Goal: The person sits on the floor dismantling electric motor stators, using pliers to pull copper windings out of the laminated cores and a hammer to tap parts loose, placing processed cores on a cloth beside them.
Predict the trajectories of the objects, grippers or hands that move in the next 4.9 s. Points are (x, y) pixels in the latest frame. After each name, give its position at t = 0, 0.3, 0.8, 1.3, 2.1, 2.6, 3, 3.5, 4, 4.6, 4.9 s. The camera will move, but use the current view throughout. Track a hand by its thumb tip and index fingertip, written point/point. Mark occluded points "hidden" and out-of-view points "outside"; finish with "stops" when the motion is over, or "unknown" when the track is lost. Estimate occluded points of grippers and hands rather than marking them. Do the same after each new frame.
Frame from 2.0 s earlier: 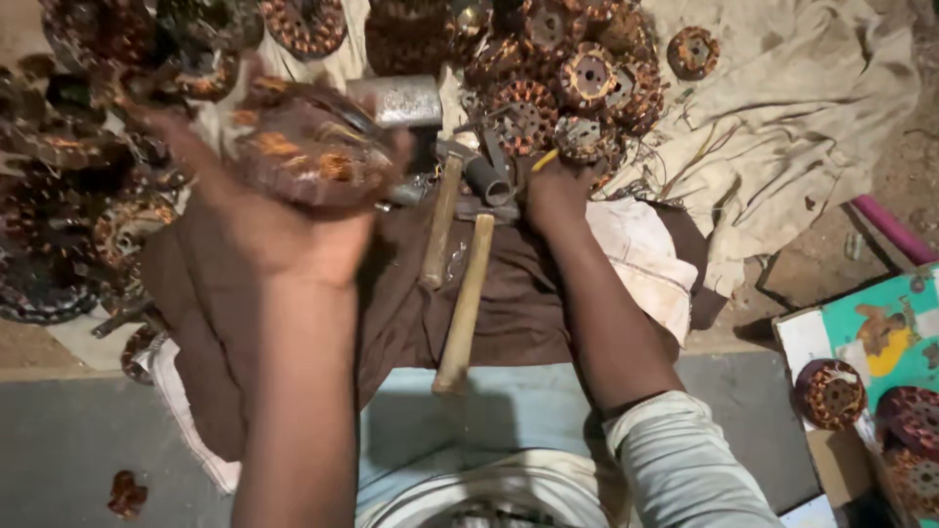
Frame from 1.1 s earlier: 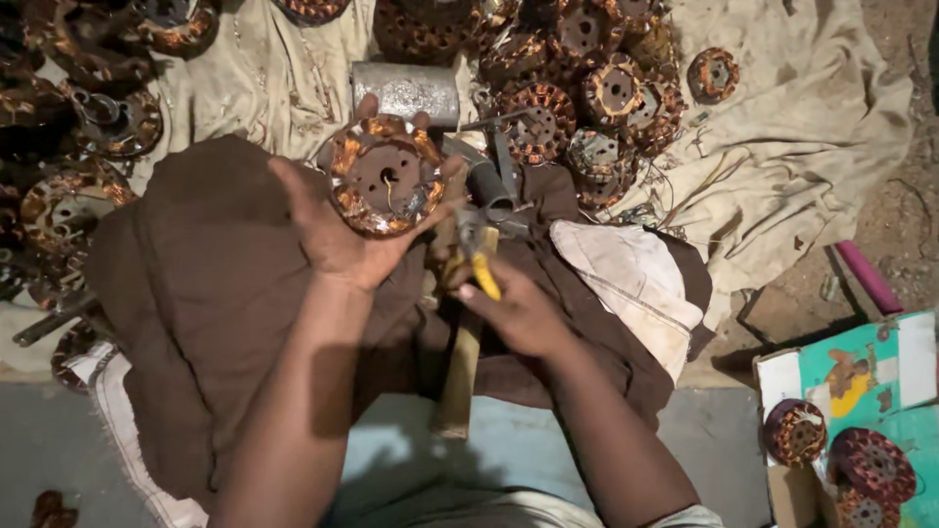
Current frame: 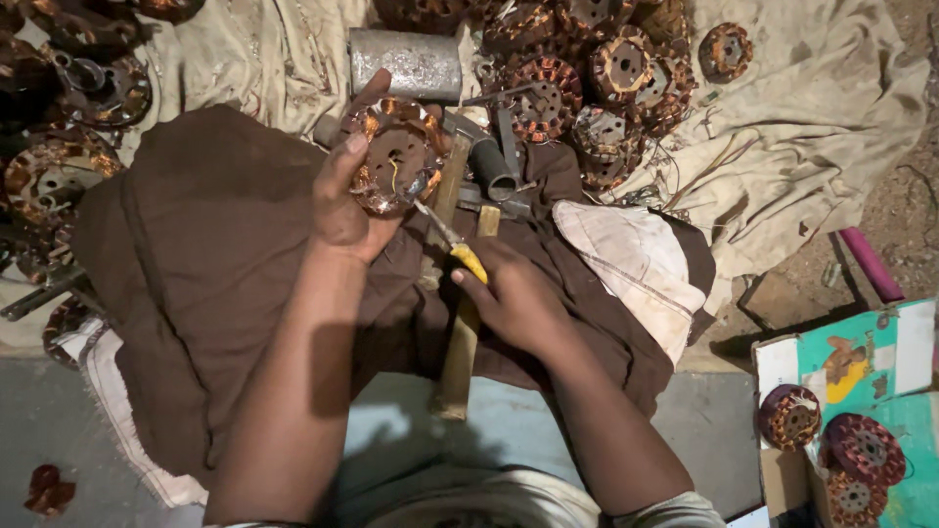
rusty stator with copper coils: (392, 155) (393, 154) (391, 160) (368, 134) (380, 147) (392, 153) (384, 148) (396, 151) (419, 157) (425, 166) (409, 165)
yellow-handled pliers: (456, 246) (452, 240) (444, 250) (435, 224) (430, 248) (451, 225) (598, 171) (471, 228) (463, 238) (471, 232) (468, 231)
left hand: (362, 141)/(389, 73) (369, 144)/(393, 76) (341, 144)/(393, 83) (326, 121)/(348, 59) (324, 128)/(392, 81) (351, 133)/(383, 90) (334, 133)/(379, 73) (393, 169)/(383, 80) (421, 188)/(427, 97) (423, 183)/(436, 99) (358, 152)/(415, 96)
right hand: (455, 273)/(461, 250) (450, 268)/(458, 257) (439, 264)/(433, 287) (446, 261)/(428, 260) (469, 261)/(419, 265) (451, 242)/(467, 236) (567, 179)/(550, 172) (477, 258)/(470, 261) (472, 264)/(462, 267) (477, 262)/(483, 278) (458, 243)/(466, 247)

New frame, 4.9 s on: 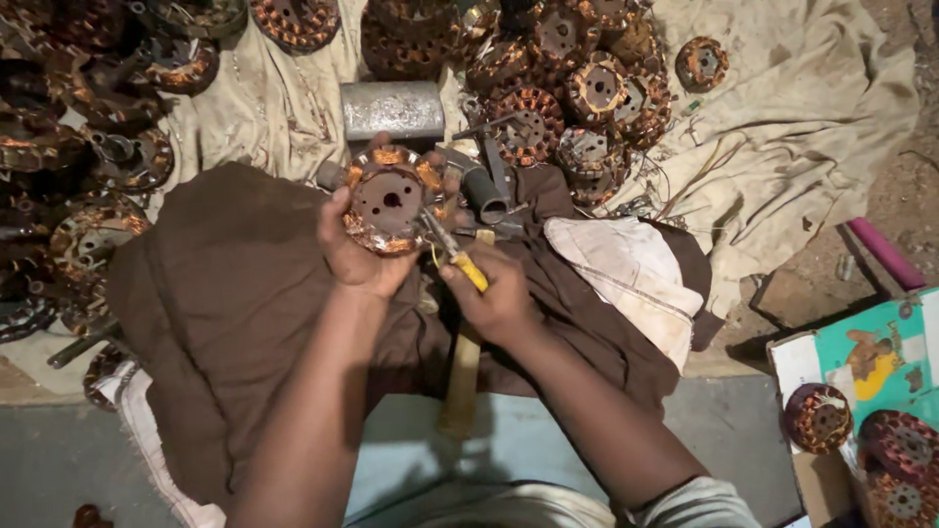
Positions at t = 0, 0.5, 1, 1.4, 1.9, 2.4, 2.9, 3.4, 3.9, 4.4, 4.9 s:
rusty stator with copper coils: (392, 201) (401, 200) (402, 192) (400, 192) (387, 183) (426, 207) (414, 206) (431, 211) (422, 204) (444, 219) (430, 207)
yellow-handled pliers: (456, 255) (491, 215) (478, 211) (456, 234) (444, 252) (458, 257) (477, 248) (469, 255) (455, 265) (445, 285) (446, 313)
left hand: (344, 194)/(392, 141) (339, 182)/(393, 139) (347, 168)/(391, 141) (369, 174)/(377, 135) (390, 179)/(374, 140) (387, 186)/(427, 149) (380, 178)/(412, 145) (409, 186)/(427, 154) (406, 176)/(420, 154) (415, 185)/(462, 167) (405, 174)/(435, 157)
right hand: (447, 268)/(456, 270) (480, 243)/(483, 218) (479, 247)/(492, 221) (471, 271)/(469, 238) (439, 284)/(456, 267) (503, 278)/(472, 274) (491, 287)/(492, 273) (486, 293)/(484, 255) (441, 302)/(470, 276) (504, 283)/(471, 324) (455, 363)/(411, 333)

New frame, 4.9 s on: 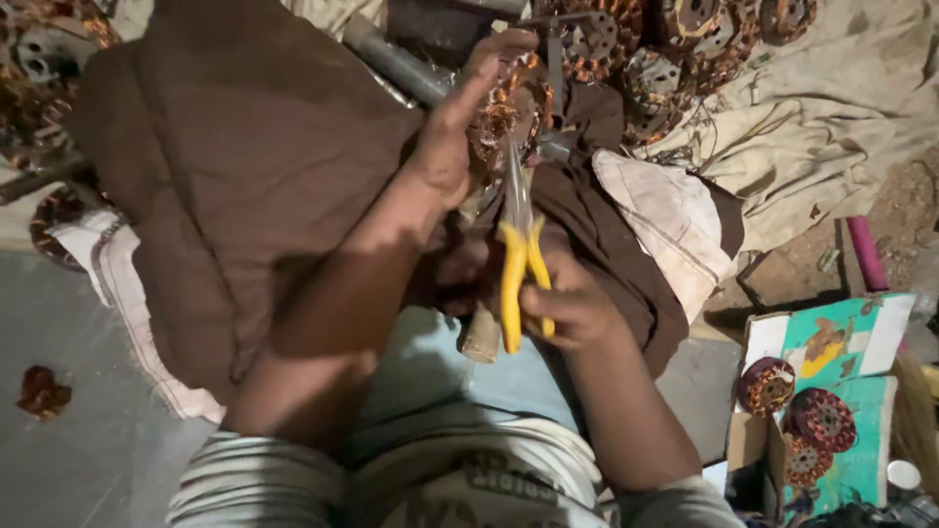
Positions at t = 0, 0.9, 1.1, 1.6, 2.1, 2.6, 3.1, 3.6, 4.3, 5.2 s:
rusty stator with copper coils: (511, 110) (557, 106) (587, 92) (443, 49) (440, 45) (465, 65) (461, 73) (436, 77) (497, 124) (407, 148)
yellow-handled pliers: (519, 238) (615, 167) (627, 161) (510, 215) (483, 206) (522, 199) (505, 189) (491, 202) (631, 150) (571, 130)
left hand: (498, 60)/(530, 47) (561, 143)/(548, 31) (574, 198)/(562, 50) (382, 44)/outside (353, 17)/outside (423, 55)/outside (406, 44)/outside (364, 43)/outside (491, 93)/(485, 52) (446, 185)/(432, 90)
right hand: (526, 294)/(469, 251) (564, 162)/(580, 144) (573, 179)/(584, 159) (515, 261)/(499, 251) (459, 226)/(467, 221) (507, 234)/(522, 221) (486, 204)/(502, 176) (548, 218)/(466, 214) (579, 162)/(638, 142) (557, 136)/(548, 135)

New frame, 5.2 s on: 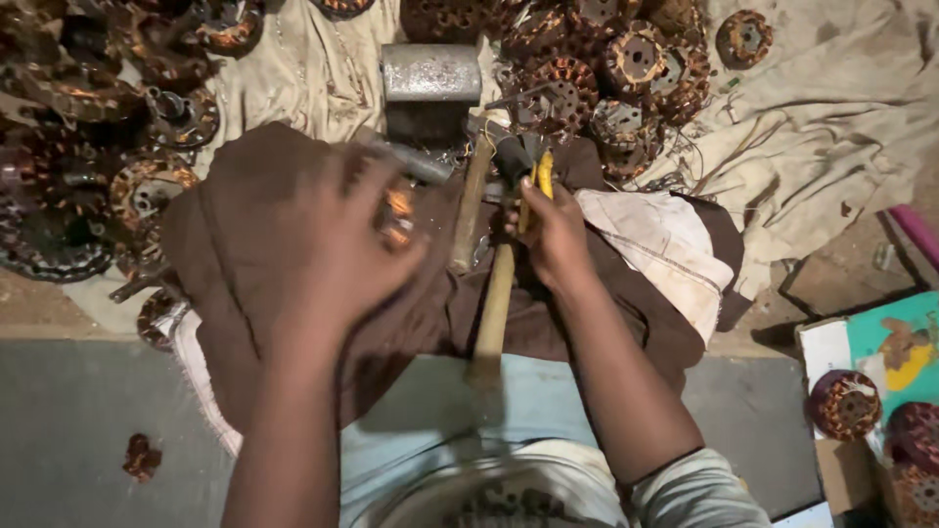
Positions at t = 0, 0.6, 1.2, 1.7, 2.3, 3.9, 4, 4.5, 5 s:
rusty stator with copper coils: (381, 210) outside hidden hidden hidden hidden hidden hidden hidden
yellow-handled pliers: (538, 176) (532, 181) (437, 253) (526, 173) (651, 177) hidden hidden (614, 169) (614, 169)
stator with silver centre and shaft: hidden hidden hidden hidden hidden (96, 181) (255, 195) (521, 190) (497, 149)
small clump of copper wire: hidden hidden (363, 200) (114, 392) hidden hidden hidden hidden hidden
left hand: (419, 234)/(393, 164) (584, 44)/outside (398, 170)/(377, 159) (155, 370)/(110, 373) (167, 205)/(129, 177) (162, 234)/(143, 216) (234, 215)/(223, 195) (466, 155)/(473, 147) (466, 137)/(484, 141)
right hand: (526, 182)/(521, 184) (516, 192)/(502, 196) (448, 286)/(442, 281) (516, 195)/(500, 194) (633, 171)/(668, 158) (603, 160)/(626, 136) (566, 174)/(578, 137) (568, 211)/(544, 191) (571, 127)/(552, 146)

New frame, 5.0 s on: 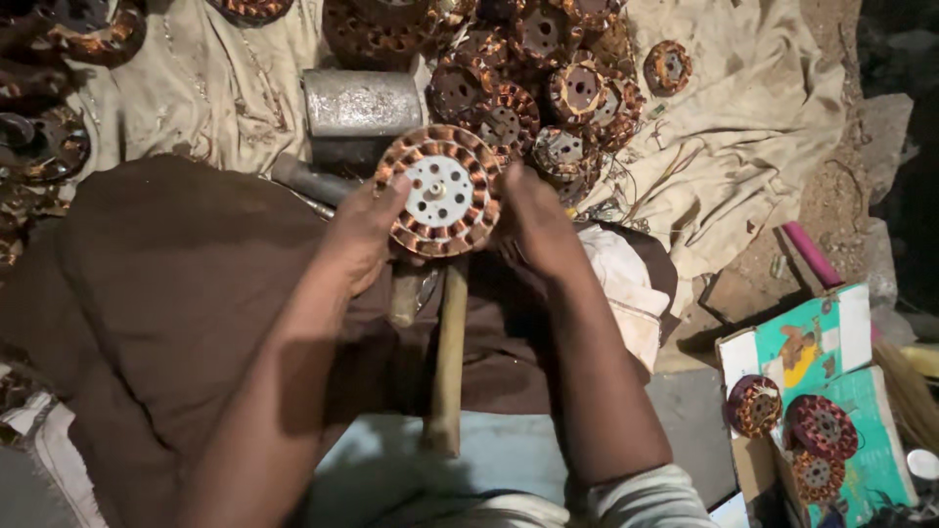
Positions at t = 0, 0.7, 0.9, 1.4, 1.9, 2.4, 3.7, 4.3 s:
stator with silver centre and shaft: (437, 191) (403, 162) (386, 152) (401, 173) (430, 198) (407, 135) (423, 89) (422, 87)
short grey metal pipe: hidden (486, 186) (531, 191) (445, 205) (450, 244) hidden hidden hidden
large hammer with long wooden handle: (452, 337) (452, 337) (452, 337) (452, 337) (452, 337) (452, 337) (507, 329) (754, 335)
left hand: (404, 181)/(422, 179) (385, 179)/(380, 155) (370, 168)/(365, 150) (404, 200)/(371, 180) (424, 246)/(413, 190) (395, 50)/(385, 45) outside/(361, 39) outside/(366, 39)
right hand: (515, 171)/(495, 186) (507, 175)/(510, 170) (568, 173)/(542, 180) (489, 187)/(460, 221) (424, 254)/(417, 225) (399, 165)/(395, 130) (470, 235)/(487, 200) (770, 124)/(748, 95)

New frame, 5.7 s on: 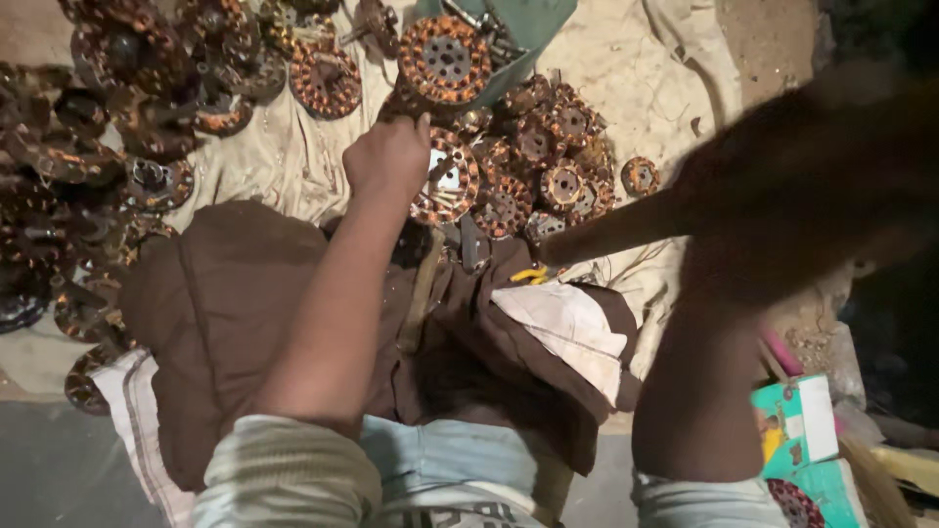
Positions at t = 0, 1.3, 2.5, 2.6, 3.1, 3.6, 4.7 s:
large hammer with long wooden handle: (704, 202) (674, 211) (705, 252) (526, 257) (696, 271) (672, 240) (494, 283)
right hand: (776, 149)/(703, 83) (630, 181)/(646, 114) (785, 205)/(769, 134) (560, 206)/(587, 167) (767, 229)/(782, 165) (668, 258)/(689, 192) (507, 249)/(524, 218)

